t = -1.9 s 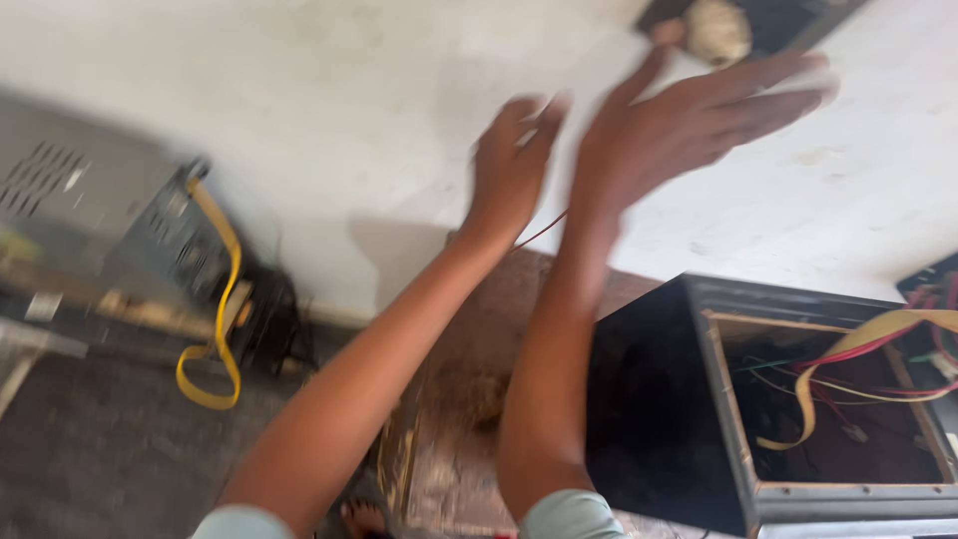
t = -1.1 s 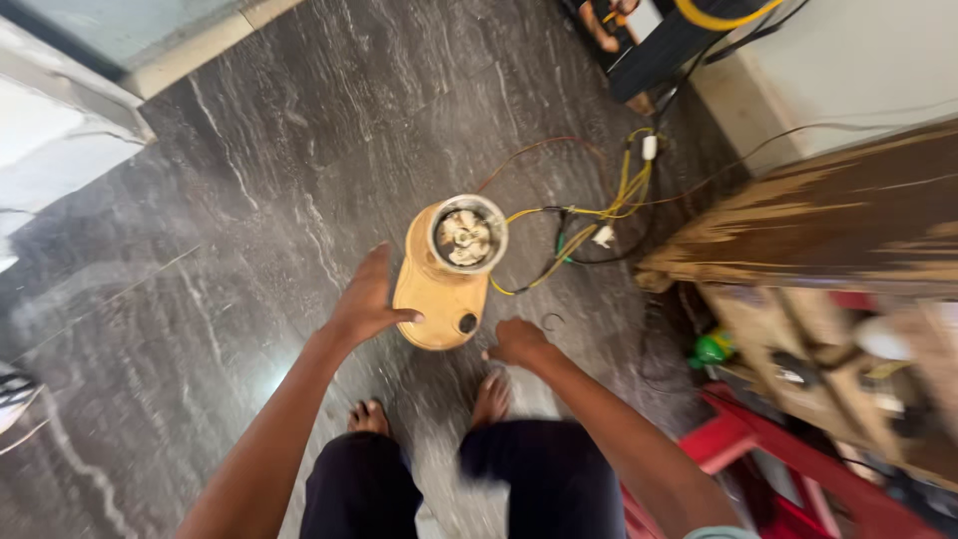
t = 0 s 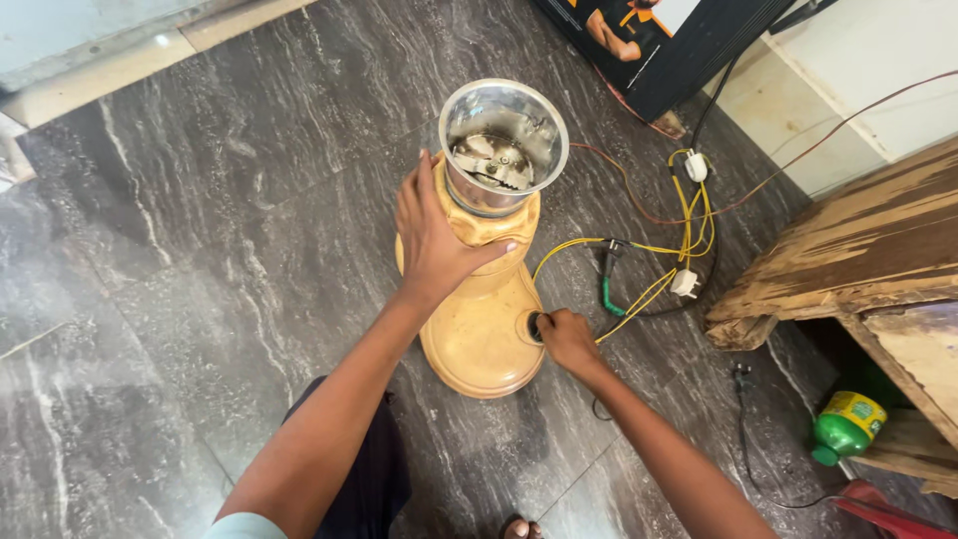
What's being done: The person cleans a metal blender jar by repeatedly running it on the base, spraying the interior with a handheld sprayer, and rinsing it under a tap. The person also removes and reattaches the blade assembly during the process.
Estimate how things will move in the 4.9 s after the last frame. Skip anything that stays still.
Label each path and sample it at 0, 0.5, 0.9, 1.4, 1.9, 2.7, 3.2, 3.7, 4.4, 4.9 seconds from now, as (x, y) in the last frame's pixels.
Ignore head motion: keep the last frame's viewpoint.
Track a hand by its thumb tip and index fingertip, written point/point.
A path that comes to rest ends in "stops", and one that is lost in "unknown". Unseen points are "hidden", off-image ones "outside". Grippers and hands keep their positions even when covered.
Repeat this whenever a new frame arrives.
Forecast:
steel blender jar: (501, 145) (500, 142) (499, 148) (503, 142) (504, 141) (506, 139) (505, 138) (500, 135) (504, 121) (508, 122)
left hand: (511, 245)/(422, 156) (526, 218)/(422, 113) (517, 213)/(463, 138) (516, 210)/(462, 132) (516, 211)/(456, 127) (516, 211)/(460, 127) (513, 211)/(459, 128) (504, 213)/(449, 129) (505, 204)/(454, 122) (509, 202)/(455, 111)
right hand: (541, 315)/(547, 329) (543, 314)/(543, 338) (542, 318)/(544, 341) (533, 324)/(563, 319) (540, 338)/(548, 311) (542, 338)/(548, 313) (546, 331)/(548, 316) (537, 318)/(532, 309) (541, 317)/(534, 314) (548, 319)/(539, 315)

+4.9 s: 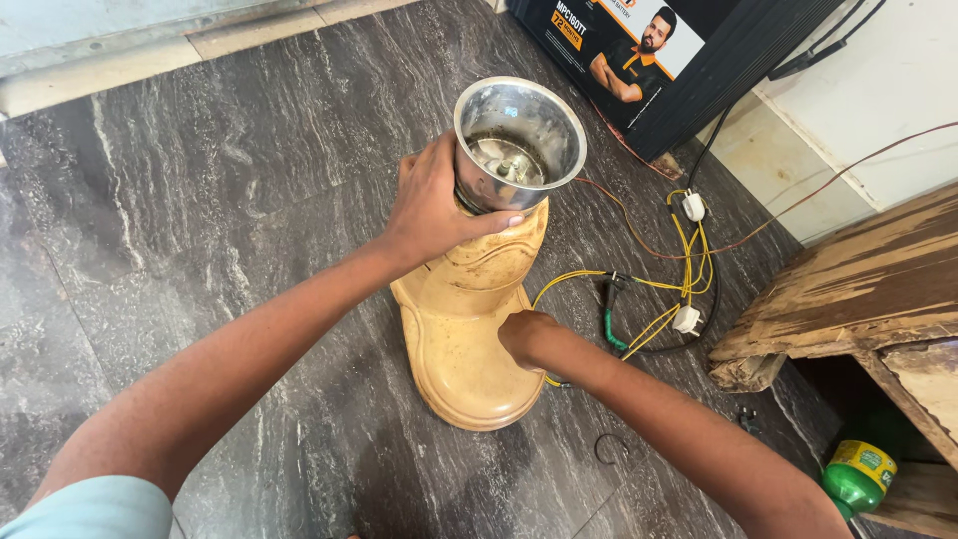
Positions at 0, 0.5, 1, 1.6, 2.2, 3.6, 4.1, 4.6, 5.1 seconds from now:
left hand: (515, 224)/(464, 132) (527, 218)/(474, 114) (526, 216)/(476, 126) (524, 213)/(480, 122) (524, 217)/(482, 128) (525, 216)/(475, 138) stops
right hand: (541, 356)/(532, 351) (537, 352)/(528, 348) (539, 358)/(532, 351) (536, 349)/(532, 349) (533, 337)/(552, 359) (552, 354)/(547, 348) stops

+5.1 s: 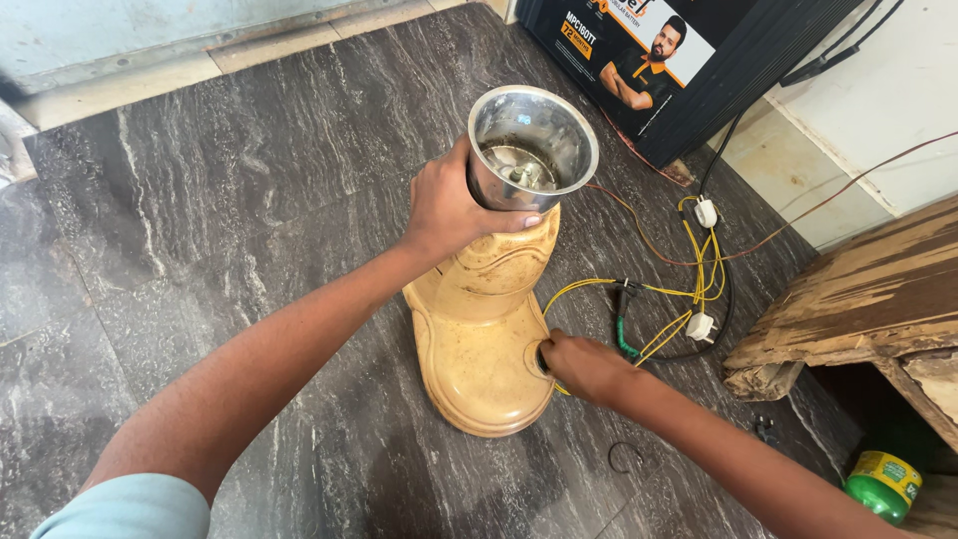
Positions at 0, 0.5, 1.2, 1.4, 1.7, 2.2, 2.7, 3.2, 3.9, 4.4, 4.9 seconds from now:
steel blender jar: (530, 151) (529, 152) (529, 149) (530, 149) (533, 150) (533, 150) (534, 151) (536, 165) (538, 185) stops
left hand: (538, 221)/(491, 148) (538, 223)/(492, 145) (536, 222)/(489, 140) (535, 222)/(489, 141) (538, 225)/(492, 139) (537, 224)/(493, 138) (539, 224)/(495, 138) (537, 239)/(494, 149) (535, 262)/(493, 159) stops
right hand: (561, 364)/(557, 358) (560, 365)/(549, 362) (549, 359)/(553, 348) (550, 365)/(553, 346) (551, 367)/(553, 347) (551, 365)/(553, 345) (563, 266)/(570, 251) (526, 238)/(556, 143) (525, 251)/(549, 168) (561, 265)/(569, 138) (551, 197)/(548, 183)

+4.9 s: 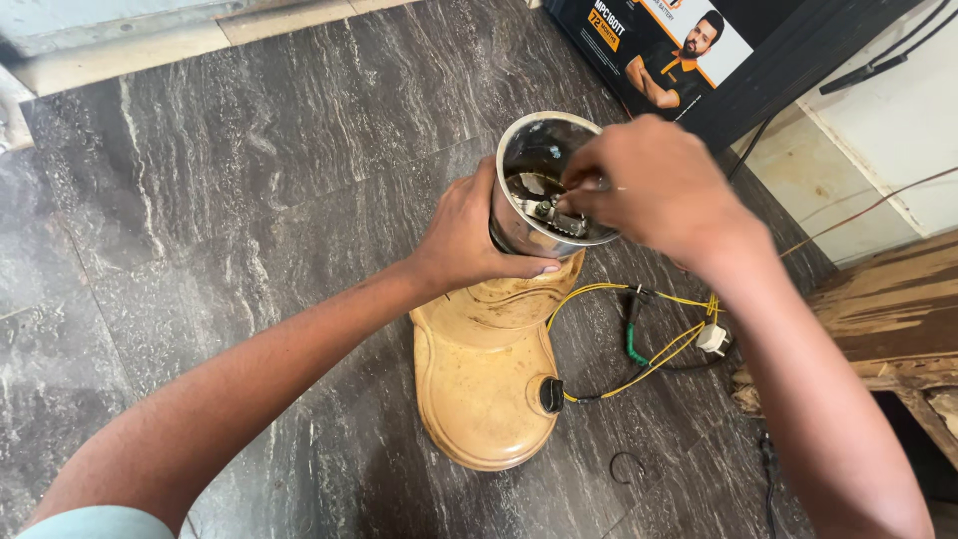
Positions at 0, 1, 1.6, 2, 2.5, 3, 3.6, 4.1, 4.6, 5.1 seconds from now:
steel blender jar: (551, 184) (548, 184) (561, 181) (561, 183) (560, 183) (555, 185) (551, 196) (549, 289) (546, 313) (548, 324)
yellow blender base: (485, 347) (485, 347) (485, 347) (485, 347) (496, 338) (489, 344) (470, 435) stops
left hand: (554, 272)/(514, 159) (554, 271)/(515, 162) (555, 269)/(517, 154) (551, 277)/(522, 139) (543, 287)/(509, 151) (511, 287)/(519, 167) (509, 272)/(543, 139) (513, 367)/(556, 239) (521, 402)/(544, 271) (538, 418)/(536, 267)
right hand: (573, 200)/(570, 185) (547, 207)/(555, 188) (651, 182)/(663, 136) (537, 253)/(610, 148) (536, 246)/(585, 130) (539, 244)/(583, 131) (517, 265)/(611, 170) (498, 351)/(591, 264) (505, 386)/(590, 278) (531, 398)/(587, 272)

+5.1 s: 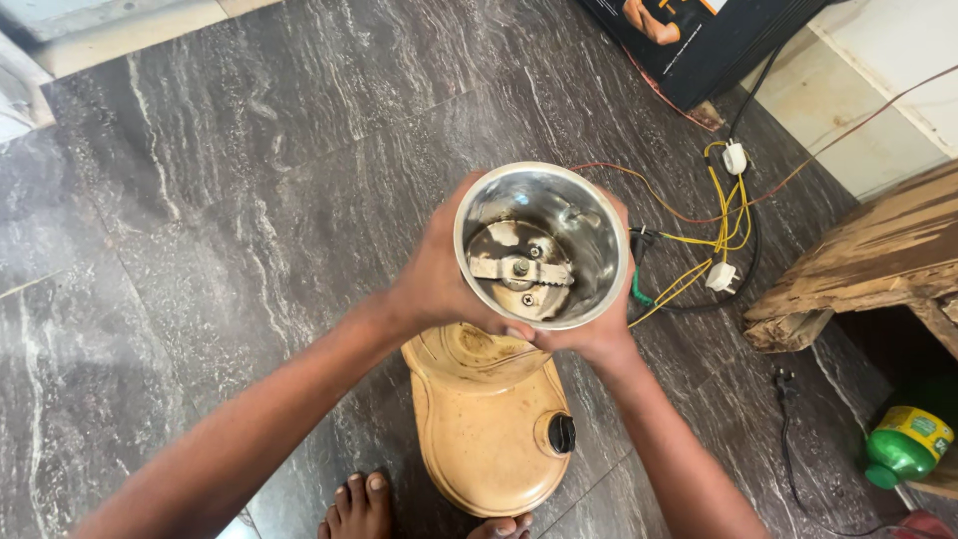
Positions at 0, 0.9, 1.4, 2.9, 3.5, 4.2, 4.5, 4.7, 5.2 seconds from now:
steel blender jar: (540, 247) (630, 197) hidden hidden hidden hidden hidden hidden hidden
left hand: (530, 332)/(524, 190) (606, 306)/(610, 102) unknown
right hand: (528, 322)/(581, 199) (655, 341)/(691, 147) unknown

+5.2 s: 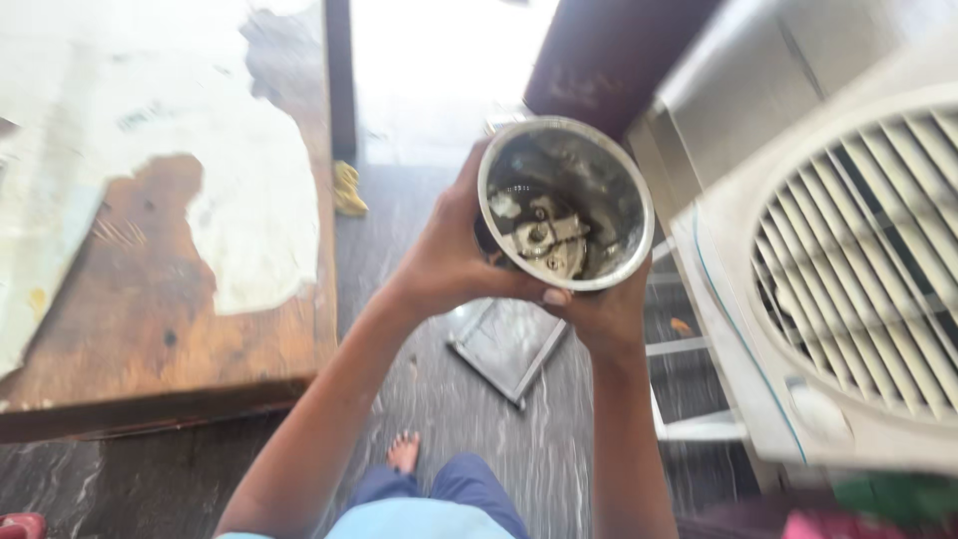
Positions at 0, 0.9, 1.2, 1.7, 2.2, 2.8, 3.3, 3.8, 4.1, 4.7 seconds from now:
steel blender jar: (564, 204) outside outside outside outside outside outside outside outside outside
left hand: (557, 295)/(532, 137) outside outside outside outside outside outside outside outside outside
right hand: (539, 294)/(587, 193) outside outside outside outside outside outside outside outside outside

